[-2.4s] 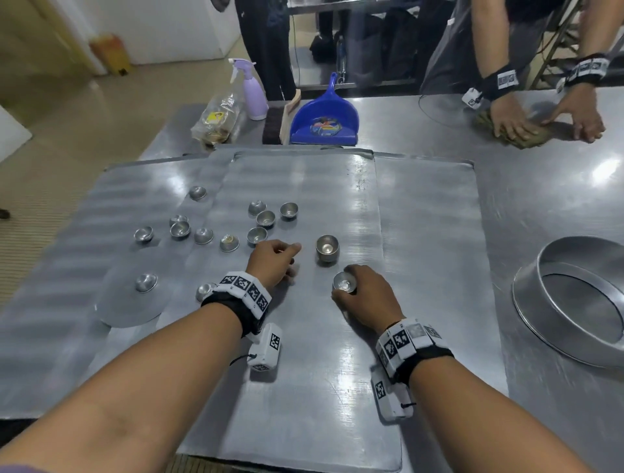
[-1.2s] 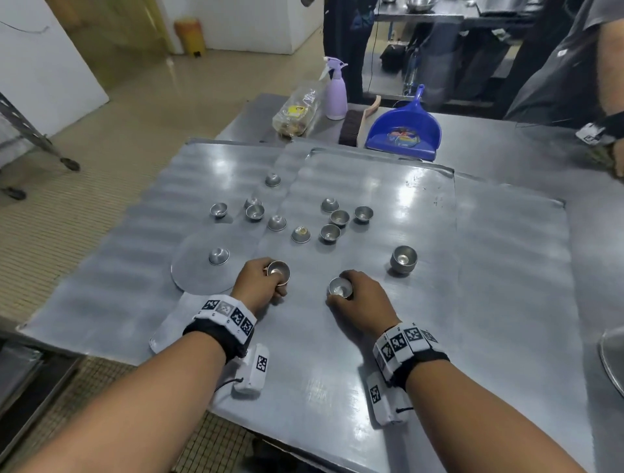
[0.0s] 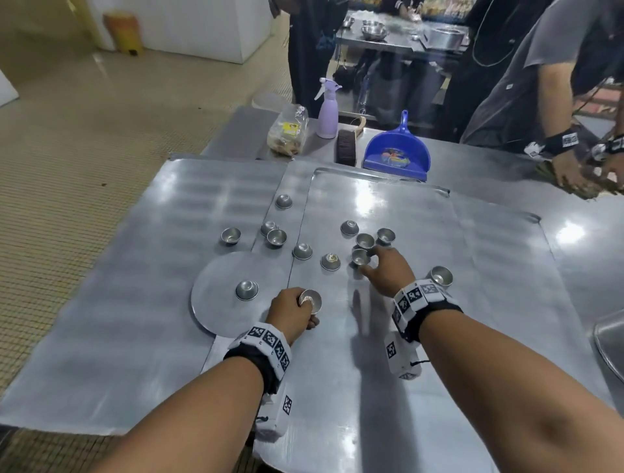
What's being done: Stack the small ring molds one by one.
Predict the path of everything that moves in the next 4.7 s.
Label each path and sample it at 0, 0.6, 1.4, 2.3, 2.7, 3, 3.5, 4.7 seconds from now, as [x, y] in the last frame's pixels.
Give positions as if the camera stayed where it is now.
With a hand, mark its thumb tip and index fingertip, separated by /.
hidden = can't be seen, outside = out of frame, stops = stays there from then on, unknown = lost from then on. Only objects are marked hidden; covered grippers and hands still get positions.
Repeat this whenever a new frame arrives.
small metal mold: [310, 301] [309, 299] [309, 299] [328, 272] [326, 278] stops
small metal mold: [361, 257] [361, 266] [349, 304] [330, 271] hidden hidden hidden hidden
small metal mold: [386, 236] [386, 236] [386, 236] [386, 236] [386, 236] [384, 237] [384, 251] [328, 277]
left hand: [303, 303]/[314, 303] [305, 301]/[312, 305] [303, 303]/[315, 304] [330, 276]/[333, 279] [324, 282]/[329, 286] [323, 282]/[329, 286] [325, 281]/[330, 285] [325, 272]/[327, 278]
right hand: [362, 266]/[363, 255] [360, 275]/[358, 273] [335, 314]/[346, 298] [326, 293]/[346, 266] [377, 267]/[383, 260] [386, 254]/[390, 234] [378, 257]/[379, 258] [311, 289]/[322, 260]

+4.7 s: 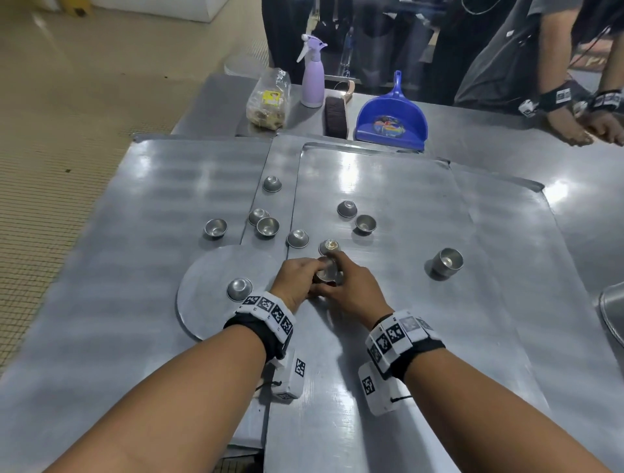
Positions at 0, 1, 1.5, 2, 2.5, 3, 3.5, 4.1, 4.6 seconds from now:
small metal mold: [325, 272] [310, 272] [309, 270] [309, 269] [312, 261] [322, 254] [314, 262] [313, 262] [312, 255]
small metal mold: [330, 247] [332, 250] [336, 263] [349, 270] [346, 263] [323, 252] hidden hidden hidden
small metal mold: [365, 224] [365, 224] [365, 224] [365, 224] [365, 224] [365, 224] [364, 225] [369, 240] [354, 261]
left hand: [325, 265]/[328, 272] [305, 271]/[311, 277] [307, 271]/[316, 273] [306, 270]/[315, 272] [311, 258]/[317, 262] [320, 251]/[324, 254] [310, 265]/[313, 266] [309, 265]/[315, 265] [309, 257]/[316, 259]
right hand: [312, 286]/[322, 251] [330, 257]/[327, 239] [326, 274]/[336, 260] [340, 279]/[345, 265] [330, 274]/[341, 251] [322, 278]/[335, 242] [362, 241]/[368, 226] [364, 248]/[367, 235] [345, 269]/[352, 248]

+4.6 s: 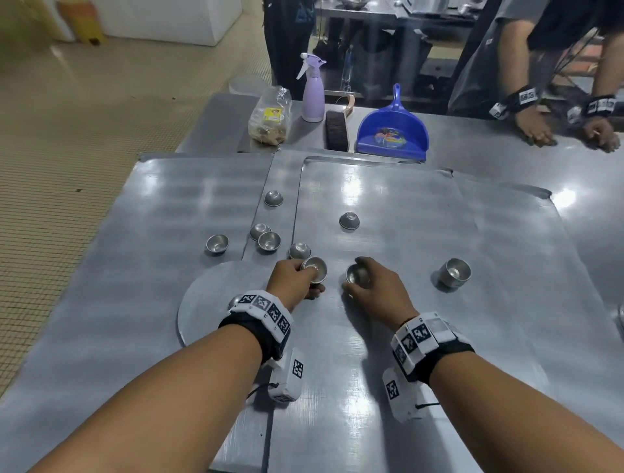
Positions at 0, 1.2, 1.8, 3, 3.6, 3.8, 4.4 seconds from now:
small metal mold: [314, 270] [310, 267] [309, 267] [309, 266] [312, 258] [315, 257] [223, 272]
small metal mold: [349, 221] [349, 221] [349, 225] [356, 252] [341, 257] [323, 256] hidden
left hand: [311, 272]/[318, 273] [307, 269]/[314, 273] [307, 269]/[313, 275] [306, 268]/[313, 272] [312, 256]/[316, 262] [311, 236]/[322, 254] [224, 276]/[229, 281]
right hand: [348, 284]/[354, 262] [361, 247]/[367, 234] [348, 230]/[348, 218] [346, 261]/[356, 240] [325, 268]/[338, 244] [307, 269]/[322, 242] [264, 297]/[260, 270]

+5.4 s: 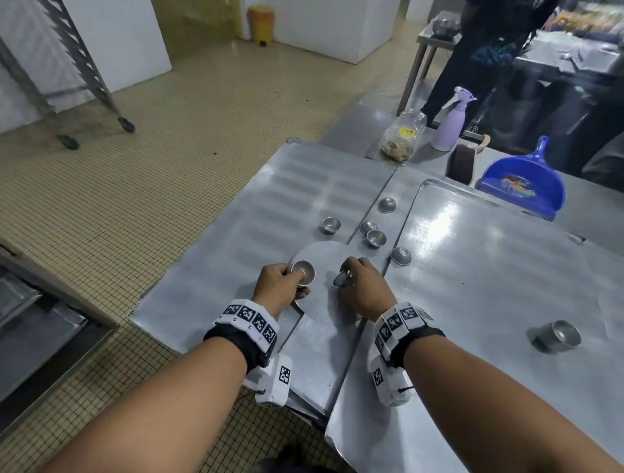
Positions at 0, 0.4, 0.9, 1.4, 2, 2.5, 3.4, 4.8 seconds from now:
small metal mold: [303, 273] [308, 274] [338, 266] [381, 260] [356, 266] [355, 268] [359, 269] [322, 227]
small metal mold: [343, 278] [348, 286] [373, 274] [385, 258] hidden hidden hidden hidden
small metal mold: [401, 256] [401, 256] [401, 256] [401, 255] [402, 255] [410, 259] [423, 286] hidden
left hand: [297, 276]/[303, 278] [304, 277]/[309, 280] [333, 270]/[337, 275] [383, 237]/[387, 256] [357, 268]/[358, 273] [355, 269]/[355, 275] [359, 271]/[355, 278] [320, 227]/[320, 235]
right hand: [345, 285]/[343, 276] [341, 289]/[343, 271] [358, 283]/[368, 258] [370, 266]/[382, 242] [400, 257]/[403, 242] [401, 263]/[409, 252] [410, 292]/[418, 278] [365, 240]/[370, 240]

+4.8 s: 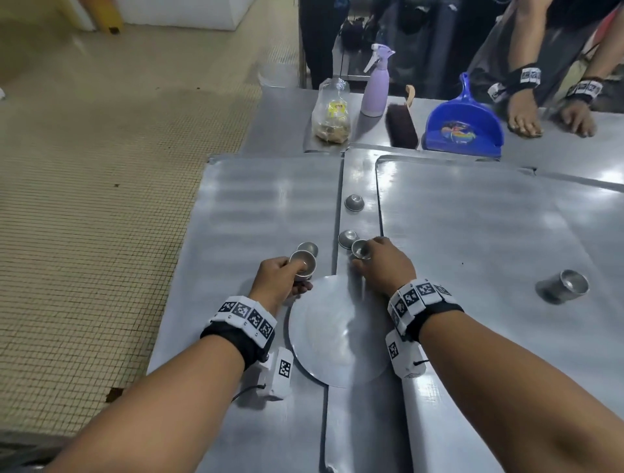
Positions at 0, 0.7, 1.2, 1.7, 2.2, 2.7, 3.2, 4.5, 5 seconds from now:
small metal mold: [302, 264] [293, 263] [275, 260] [253, 264] [255, 264] [268, 256] [276, 254] [289, 247] [296, 250]
small metal mold: [361, 250] [351, 256] [283, 258] hidden hidden hidden hidden hidden hidden
small metal mold: [308, 249] [308, 249] [307, 250] [306, 252] [304, 253] [273, 252] hidden hidden hidden
small metal mold: [348, 238] [348, 238] [348, 238] [348, 238] [348, 238] [348, 238] [344, 238] [324, 240] [300, 247]
left hand: [301, 267]/[303, 274] [291, 263]/[292, 273] [271, 247]/[281, 258] [252, 268]/[256, 269] [254, 267]/[256, 270] [260, 233]/[275, 249] [277, 253]/[278, 258] [292, 240]/[292, 251] [296, 230]/[301, 245]
right hand: [354, 259]/[357, 255] [342, 267]/[350, 250] [268, 272]/[280, 246] [303, 259]/[307, 237] [298, 264]/[305, 256] [261, 266]/[271, 239] [335, 238]/[342, 223] [309, 250]/[320, 231] [298, 255]/[313, 227]

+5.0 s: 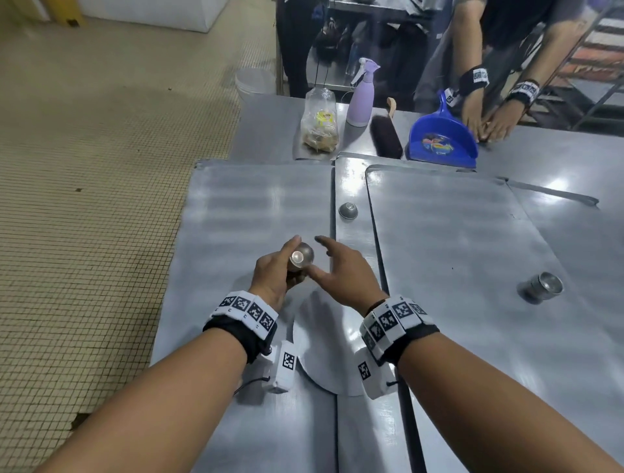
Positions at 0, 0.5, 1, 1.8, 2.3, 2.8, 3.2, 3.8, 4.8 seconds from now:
small metal mold: [299, 258] [287, 253] [296, 253] [378, 258] [475, 305] [474, 291] [498, 286] outside outside
small metal mold: [348, 211] [346, 211] [351, 229] [462, 256] [566, 282] hidden hidden hidden hidden
stack of small metal molds: [543, 287] [543, 287] [543, 287] [543, 287] [546, 287] [540, 292] [562, 317] outside outside
left hand: [300, 239]/[303, 254] [288, 254]/[288, 258] [297, 252]/[298, 257] [377, 259]/[379, 261] [481, 308]/[462, 297] [475, 293]/[474, 277] [515, 308]/[496, 283] outside outside
right hand: [304, 264]/[316, 235] [350, 221]/[347, 204] [347, 234]/[352, 220] [442, 266]/[451, 259] [551, 292]/[558, 275] [542, 297]/[543, 283] [565, 323]/[569, 315] outside outside

